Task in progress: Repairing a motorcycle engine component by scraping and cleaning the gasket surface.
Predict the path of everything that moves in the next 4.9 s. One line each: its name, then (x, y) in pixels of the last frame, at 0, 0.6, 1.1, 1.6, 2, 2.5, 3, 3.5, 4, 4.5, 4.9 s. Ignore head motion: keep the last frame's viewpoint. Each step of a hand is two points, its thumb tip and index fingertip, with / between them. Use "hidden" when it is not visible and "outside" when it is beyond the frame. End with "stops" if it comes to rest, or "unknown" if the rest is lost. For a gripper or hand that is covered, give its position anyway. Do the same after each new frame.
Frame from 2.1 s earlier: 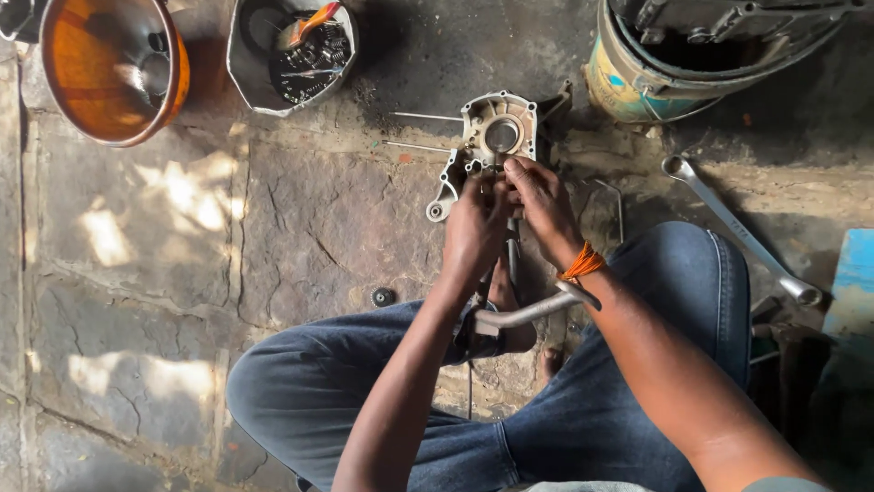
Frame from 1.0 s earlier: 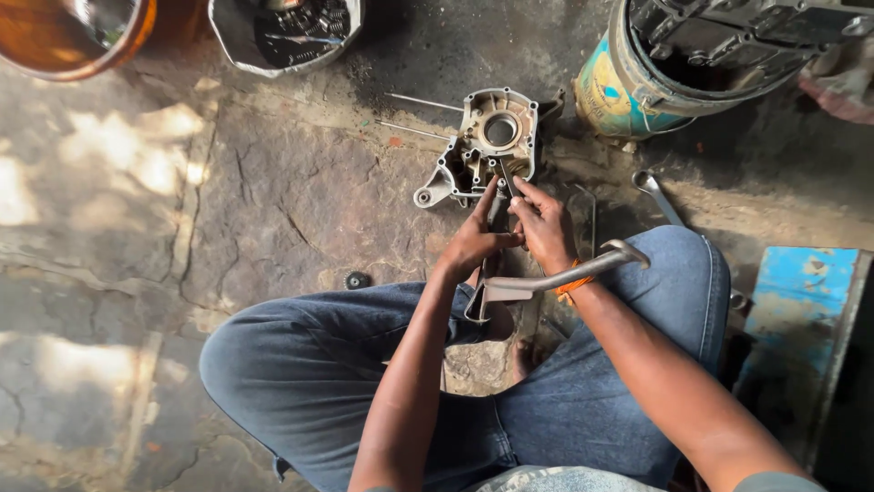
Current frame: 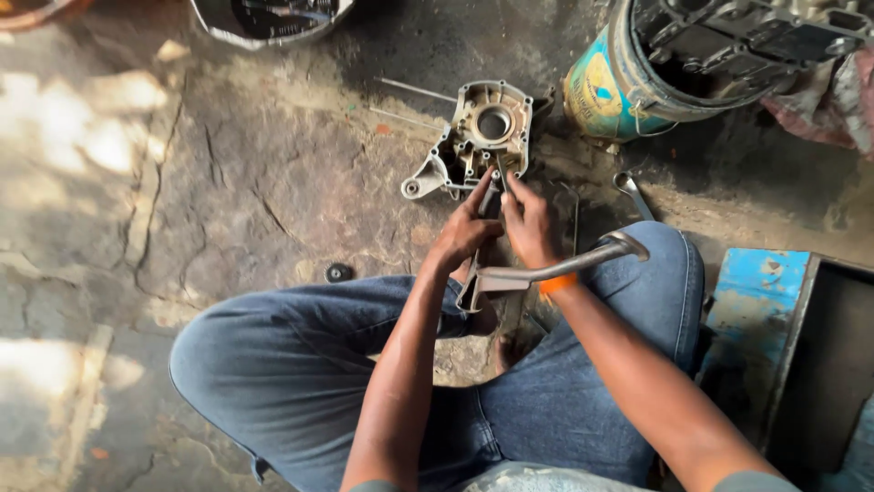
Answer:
flat metal file: (503, 174) (527, 179) (536, 182) (527, 183) (500, 156) (507, 150) (504, 146) (500, 140) (503, 149) (503, 150) (496, 151)
engine crankcase half with attached stand: (482, 141) (538, 154) (541, 168) (535, 155) (524, 133) (516, 104) (510, 104) (505, 103) (509, 100) (511, 104) (518, 106)
left hand: (498, 228)/(489, 166) (473, 253)/(484, 211) (487, 268)/(484, 244) (445, 224)/(440, 203) (432, 187)/(428, 205) (418, 175)/(424, 195) (411, 180)/(414, 199) (410, 179)/(413, 202) (408, 179)/(410, 203) (413, 181)/(413, 202) (427, 180)/(427, 196)
right hand: (507, 193)/(510, 174) (526, 179)/(521, 183) (537, 172)/(534, 172) (531, 177)/(520, 169) (508, 173)/(503, 151) (516, 170)/(512, 149) (508, 167)/(505, 144) (503, 162)/(506, 135) (504, 166)/(505, 141) (508, 170)/(509, 144) (504, 176)/(501, 154)

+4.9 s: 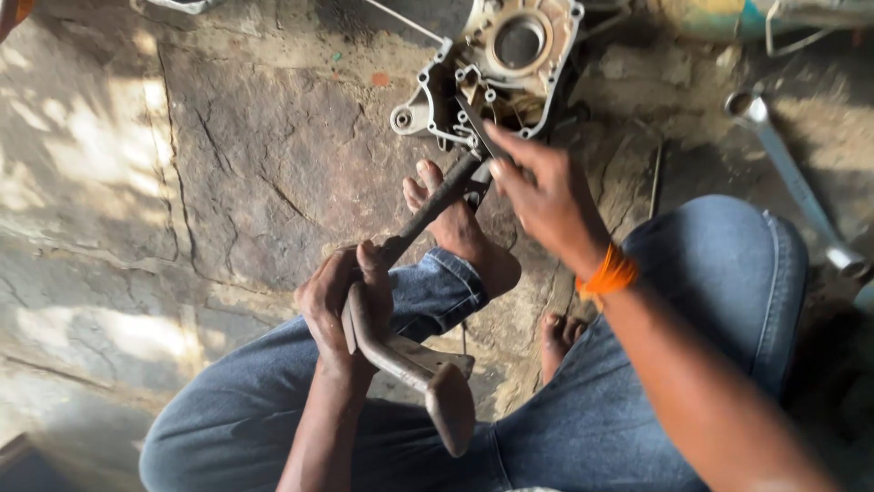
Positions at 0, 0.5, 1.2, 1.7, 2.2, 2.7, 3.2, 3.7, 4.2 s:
flat metal file: (482, 133) (506, 152) (496, 134) (496, 136) (511, 142) (505, 138) (518, 149) (506, 141) hidden
engine crankcase half with attached stand: (496, 72) (518, 61) (520, 58) (515, 57) (519, 52) (520, 56) (531, 60) stops
left hand: (364, 242)/(374, 255) (363, 244)/(374, 249) (374, 241)/(381, 247) (376, 242)/(382, 254) (379, 242)/(382, 255) stops
right hand: (497, 174)/(494, 132) (513, 186)/(507, 146) (511, 165)/(500, 126) (513, 166)/(496, 129) (521, 164)/(503, 124) (518, 161)/(502, 125) (530, 179)/(515, 141) (519, 167)/(500, 132) (489, 215)/(473, 181)

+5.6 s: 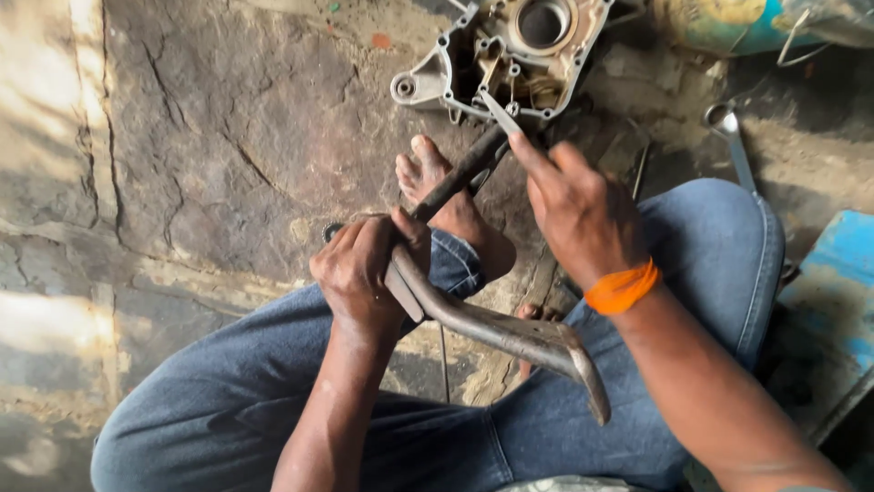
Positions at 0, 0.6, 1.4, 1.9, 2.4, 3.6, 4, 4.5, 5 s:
flat metal file: (504, 120) (505, 137) (506, 126) (524, 111) (525, 110) (491, 127) (488, 135) (486, 132) (519, 126)
engine crankcase half with attached stand: (516, 49) (515, 65) (529, 89) (531, 91) (537, 78) (457, 96) (452, 90) (460, 88) (462, 88)
left hand: (397, 214)/(392, 244) (397, 217)/(388, 253) (397, 215)/(387, 258) (396, 216)/(390, 258) (394, 218)/(394, 259) (381, 230)/(377, 247) (393, 225)/(386, 248) (389, 224)/(385, 248) (381, 229)/(363, 204)
right hand: (534, 186)/(516, 145) (530, 180)/(519, 147) (534, 177)/(525, 145) (545, 170)/(538, 134) (542, 173)/(535, 133) (521, 159)/(500, 136) (517, 163)/(500, 141) (518, 165)/(502, 144) (535, 161)/(529, 135)

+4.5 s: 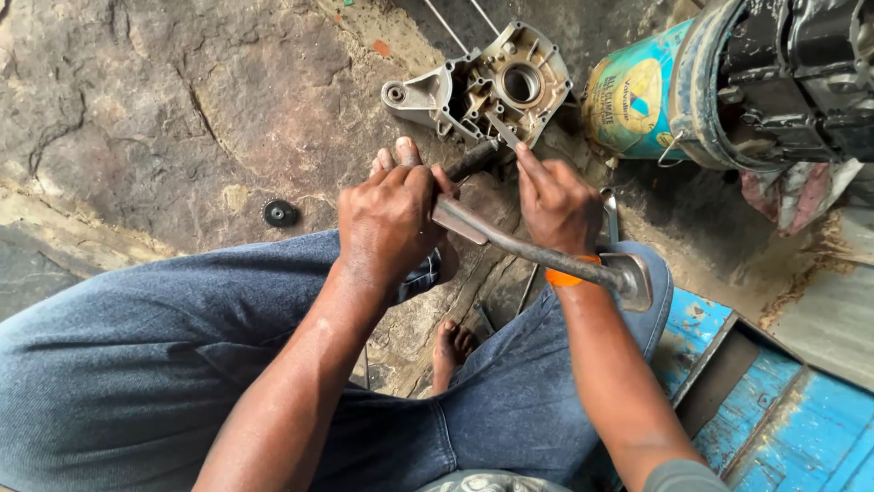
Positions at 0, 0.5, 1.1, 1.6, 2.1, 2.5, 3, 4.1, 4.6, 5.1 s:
flat metal file: (507, 134) (532, 138) (507, 124) (513, 136) (506, 124) (512, 141) (507, 146) (546, 127) (525, 163) (513, 147)
engine crankcase half with attached stand: (497, 93) (501, 92) (506, 89) (511, 86) (508, 81) (505, 91) (501, 87) (557, 101) stops
left hand: (436, 171)/(419, 194) (431, 171)/(420, 144) (431, 165)/(419, 192) (431, 168)/(417, 191) (436, 173)/(416, 200) (430, 177)/(418, 198) (429, 167)/(418, 161) (469, 218)/(432, 196) (497, 128)/(486, 106) (506, 108)/(499, 119)
right hand: (521, 169)/(520, 146) (534, 169)/(539, 146) (523, 166)/(523, 141) (526, 174)/(523, 149) (523, 170)/(522, 146) (522, 170)/(523, 146) (520, 182)/(519, 160) (552, 170)/(548, 144) (527, 190)/(534, 158) (522, 177)/(507, 176)

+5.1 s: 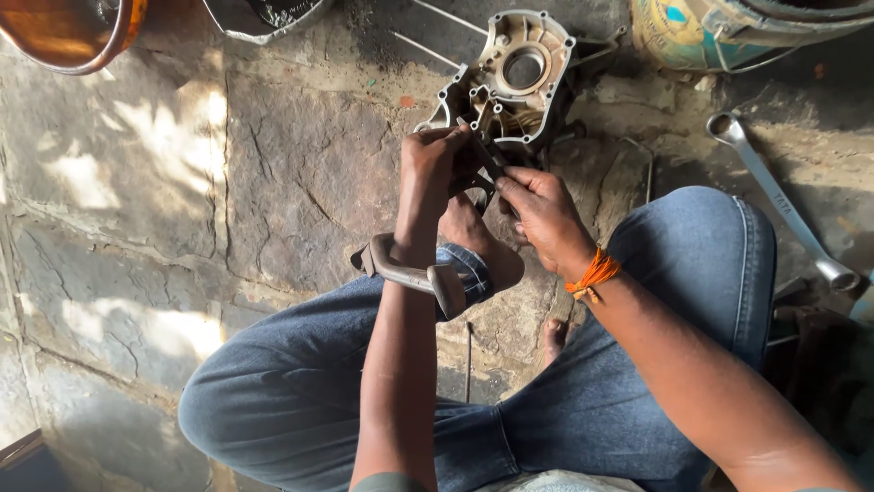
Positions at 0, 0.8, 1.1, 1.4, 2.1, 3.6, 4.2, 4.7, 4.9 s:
right hand: (499, 182)/(487, 187) (500, 181)/(489, 162) (501, 182)/(491, 161) (500, 181)/(492, 159) (496, 180)/(491, 164) (491, 189)/(491, 172) stops

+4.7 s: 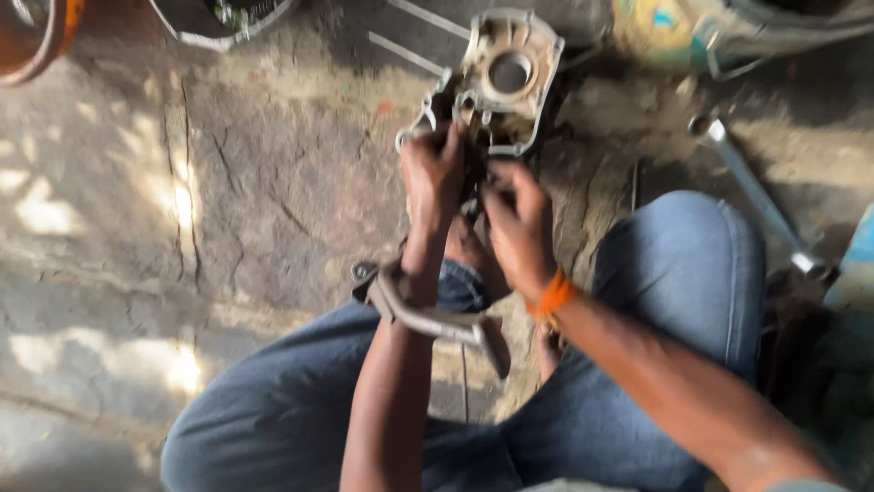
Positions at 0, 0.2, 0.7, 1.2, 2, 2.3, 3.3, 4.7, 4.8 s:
flat metal file: (474, 164) (472, 172) (477, 172) (537, 137) (490, 130) (498, 123) (482, 154) stops
engine crankcase half with attached stand: (490, 93) (486, 108) (487, 98) (477, 110) (452, 102) (439, 108) (435, 105) (484, 92) (486, 93)
left hand: (460, 131)/(459, 140) (459, 133)/(457, 139) (460, 131)/(457, 138) (426, 115)/(454, 132) (452, 202)/(435, 174) (461, 199)/(436, 171) (463, 154)/(442, 138) (459, 136)/(458, 135) (458, 136)/(456, 136)
right hand: (483, 200)/(483, 184) (484, 199)/(483, 183) (487, 199)/(486, 184) (537, 162)/(539, 156) (505, 157)/(495, 139) (504, 158)/(508, 124) (500, 174)/(500, 156) (497, 185)/(493, 179) (492, 186)/(489, 178)

